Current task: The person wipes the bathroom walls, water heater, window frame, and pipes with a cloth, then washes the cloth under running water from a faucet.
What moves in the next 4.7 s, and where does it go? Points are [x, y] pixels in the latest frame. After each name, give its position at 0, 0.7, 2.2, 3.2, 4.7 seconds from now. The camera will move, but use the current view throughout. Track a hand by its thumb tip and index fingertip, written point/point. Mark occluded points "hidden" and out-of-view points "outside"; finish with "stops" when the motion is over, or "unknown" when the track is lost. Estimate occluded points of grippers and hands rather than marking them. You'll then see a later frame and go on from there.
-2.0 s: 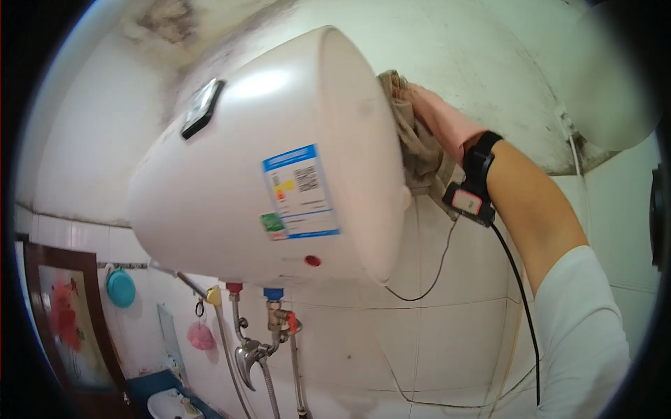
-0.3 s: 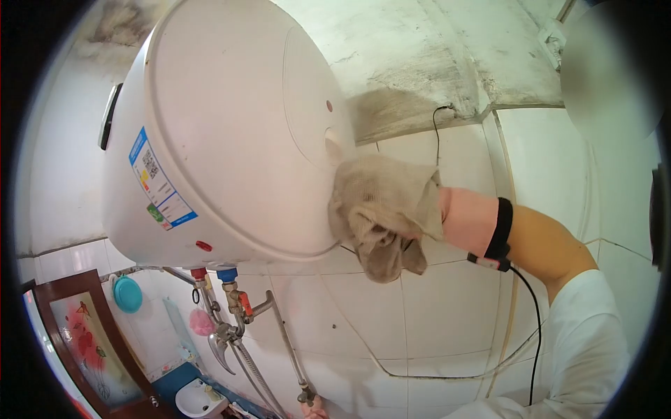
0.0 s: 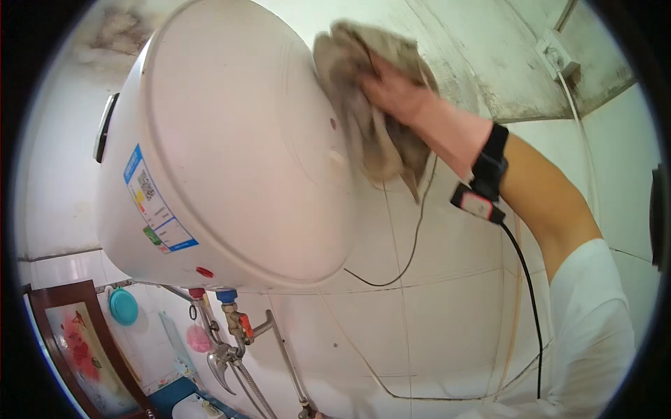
gray-beige cleaning cloth: [367, 110] [339, 48] [464, 189] [488, 222] [600, 185]
left hand: [305, 411]/[301, 405] [302, 409]/[297, 404] [319, 415]/[313, 411] [319, 414]/[314, 411] [327, 405]/[318, 402]
right hand: [351, 78]/[341, 55] [301, 45]/[301, 28] [453, 146]/[440, 127] [465, 166]/[462, 159] [597, 114]/[600, 93]

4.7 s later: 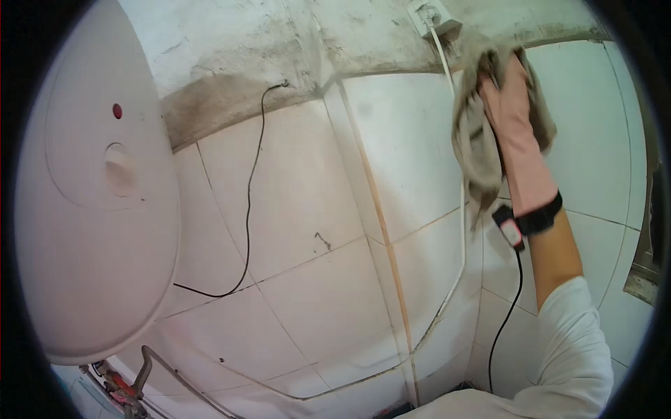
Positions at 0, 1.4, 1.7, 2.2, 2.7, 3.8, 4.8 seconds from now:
gray-beige cleaning cloth: [479, 136] [418, 332] [446, 338] [348, 353] [229, 388] [328, 385] [404, 359]
white power cord: [404, 361] [364, 353] [374, 377] [305, 393] hidden [314, 378] [365, 374]
left hand: [256, 414]/[247, 415] outside outside [268, 398]/[277, 390] [285, 418]/[282, 406] [225, 364]/[245, 357] [243, 377]/[252, 389]
right hand: [480, 66]/[487, 47] [409, 321]/[411, 306] [423, 333]/[425, 314] [362, 348]/[329, 318] [190, 348]/[198, 321] [342, 382]/[336, 373] [417, 360]/[413, 352]

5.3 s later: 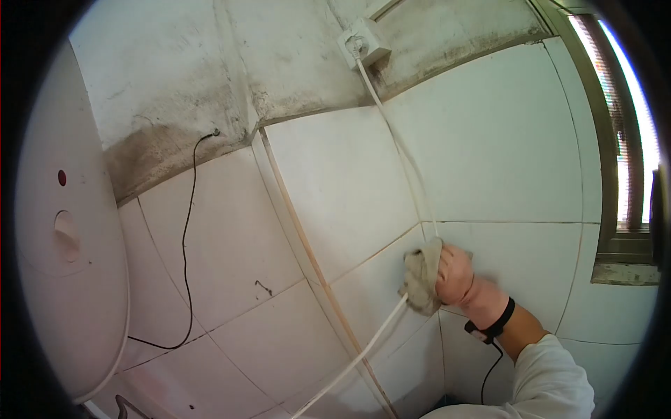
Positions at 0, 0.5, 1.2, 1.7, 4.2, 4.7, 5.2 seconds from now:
gray-beige cleaning cloth: [392, 322] [413, 241] [443, 309] [414, 173] hidden hidden [550, 339]
white power cord: [347, 368] [362, 319] [374, 358] [396, 251] stops

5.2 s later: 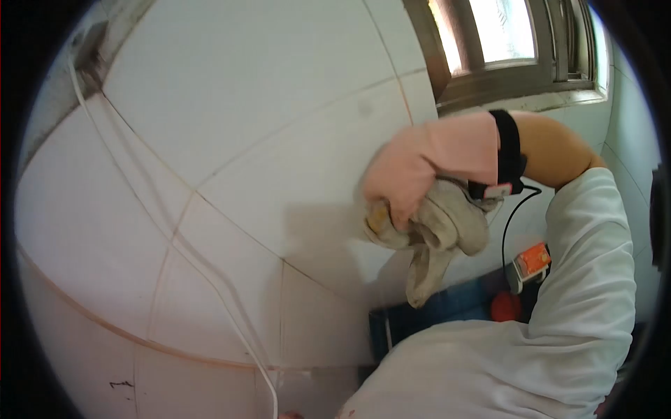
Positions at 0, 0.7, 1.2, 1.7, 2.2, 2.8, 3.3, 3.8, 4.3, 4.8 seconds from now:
gray-beige cleaning cloth: [435, 225] [343, 289] [472, 203] [467, 140] [464, 134] [509, 124] [588, 111] [592, 97] [559, 120] [452, 130]
left hand: [289, 413]/[301, 413] [342, 308]/[320, 284] [386, 263]/[360, 236] [452, 191]/[444, 155] [430, 160]/[424, 132] [466, 154]/[451, 123] [461, 158]/[445, 130] [466, 152]/[447, 124] [467, 154]/[453, 124] [447, 164]/[421, 129]
right hand: [398, 226]/[393, 211] [347, 263]/[335, 253] [478, 195]/[466, 146] [485, 145]/[478, 122] [486, 146]/[473, 113] [516, 134]/[509, 98] [587, 101]/[583, 87] [592, 88]/[594, 79] [559, 94]/[565, 88] [471, 135]/[460, 99]

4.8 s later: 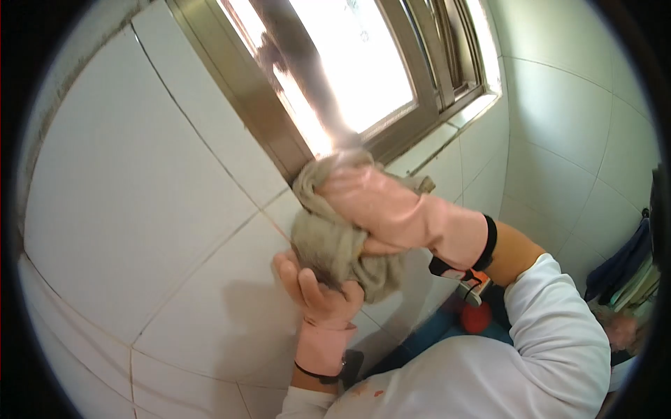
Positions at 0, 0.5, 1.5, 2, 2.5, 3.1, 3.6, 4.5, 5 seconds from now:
gray-beige cleaning cloth: [338, 239] [394, 157] outside [427, 18] [462, 77] [446, 89] outside outside outside
left hand: [345, 270]/[302, 259] [368, 249]/[348, 220] [371, 251]/[349, 222] [374, 252]/[351, 223] [378, 254]/[348, 223] [378, 252]/[348, 220] [377, 252]/[349, 223] [381, 251]/[354, 224] [382, 248]/[352, 221]
right hand: [360, 233]/[337, 201] [399, 131]/[363, 98] outside [425, 15]/outside [457, 55]/[447, 37] [451, 84]/[448, 63] outside outside [240, 33]/[238, 18]

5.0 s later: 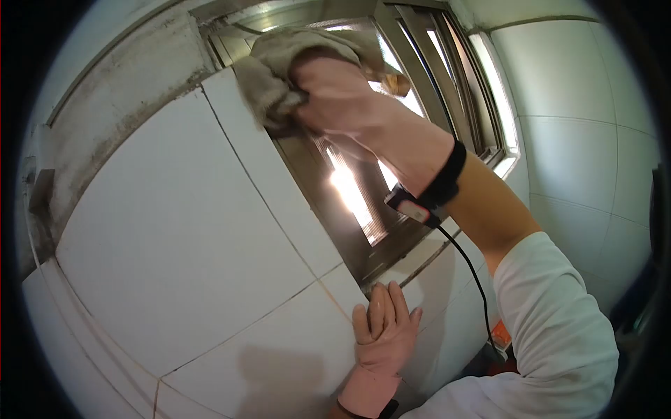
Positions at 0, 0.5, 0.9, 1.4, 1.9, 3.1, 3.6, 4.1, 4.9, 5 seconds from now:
gray-beige cleaning cloth: [283, 73] [400, 230] [435, 210] [459, 177] [486, 168] [406, 278] [475, 222] [330, 27] [475, 129] [478, 121]
brown-framed sliding window screen: [367, 168] [360, 134] [399, 120] [403, 127] [419, 110] stops
right hand: [297, 112]/[294, 96] [390, 236]/[383, 230] [423, 216]/[416, 211] [454, 162]/[451, 163] [480, 138]/[477, 143] [388, 271]/[387, 269] [460, 197]/[456, 211] [346, 50]/[344, 40] [474, 91]/[471, 91] [473, 91]/[470, 91]

